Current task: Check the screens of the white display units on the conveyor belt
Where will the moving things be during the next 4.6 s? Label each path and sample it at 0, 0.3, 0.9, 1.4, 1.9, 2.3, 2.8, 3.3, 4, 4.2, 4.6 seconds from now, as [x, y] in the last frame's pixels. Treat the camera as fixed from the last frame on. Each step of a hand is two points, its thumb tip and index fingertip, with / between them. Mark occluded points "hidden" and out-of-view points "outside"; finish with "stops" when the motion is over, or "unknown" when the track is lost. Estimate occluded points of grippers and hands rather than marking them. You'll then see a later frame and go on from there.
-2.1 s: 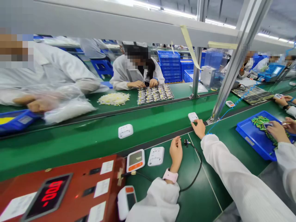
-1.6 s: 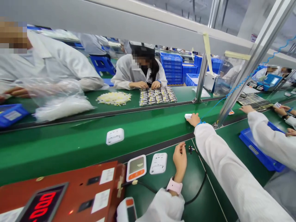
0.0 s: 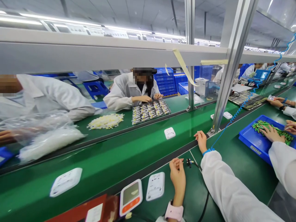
white display unit with orange buttons: [213, 117] [213, 117] [213, 117] [213, 117] [199, 124] [189, 127] [182, 136] [192, 136] [189, 140] [192, 139] [229, 129]
right hand: [198, 131]/[197, 135] [198, 132]/[202, 125] [197, 134]/[199, 127] [196, 138]/[194, 130] [200, 127]/[205, 123] [195, 130]/[195, 121] [192, 130]/[192, 126] [196, 135]/[193, 127] [195, 138]/[192, 130] [196, 137]/[192, 129] [232, 130]/[234, 122]

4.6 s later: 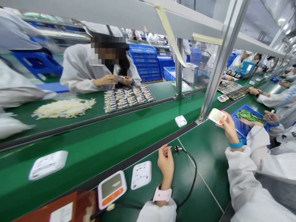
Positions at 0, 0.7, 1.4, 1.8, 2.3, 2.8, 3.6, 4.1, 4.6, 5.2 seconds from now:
white display unit with orange buttons: [217, 117] [233, 121] hidden hidden hidden hidden hidden hidden hidden hidden
white display unit with orange buttons: [181, 121] [181, 121] [154, 121] [75, 147] stops
white display unit with orange buttons: [222, 99] [222, 99] hidden hidden hidden hidden hidden hidden [187, 109] [173, 120]
right hand: [219, 118]/[221, 111] [234, 120]/[232, 118] [160, 124]/[163, 114] [161, 120]/[166, 112] [184, 122]/[184, 122] [184, 122]/[182, 122] unknown

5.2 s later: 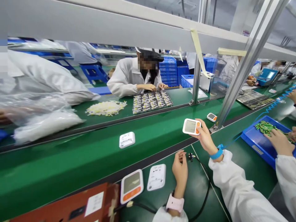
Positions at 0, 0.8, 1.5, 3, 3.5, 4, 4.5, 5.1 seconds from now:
white display unit with orange buttons: [191, 127] [192, 130] [191, 131] [249, 128] hidden hidden hidden hidden
white display unit with orange buttons: [212, 117] [212, 117] [212, 117] [212, 117] [170, 131] [166, 139] [184, 132] [178, 135]
right hand: [196, 126]/[196, 121] [197, 128]/[196, 122] [196, 129]/[195, 122] [243, 124]/[243, 123] [176, 133]/[177, 127] [183, 133]/[182, 126] [190, 133]/[187, 126] [190, 134]/[186, 127]

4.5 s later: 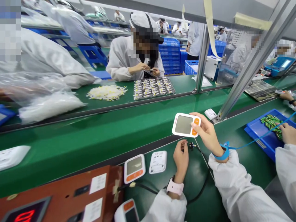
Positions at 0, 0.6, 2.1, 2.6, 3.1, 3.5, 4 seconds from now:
white display unit with orange buttons: [210, 114] [210, 114] [210, 114] [169, 132] [159, 119] [136, 121] [136, 121]

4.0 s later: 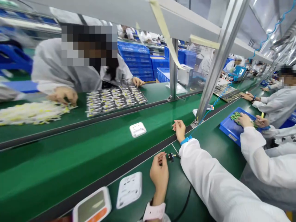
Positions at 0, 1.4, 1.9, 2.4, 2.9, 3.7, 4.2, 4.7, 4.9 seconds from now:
white display unit with orange buttons: [210, 107] hidden hidden [184, 115] [176, 122] [202, 117] [175, 121] stops
right hand: [176, 121]/[175, 122] [187, 111]/[193, 107] unknown

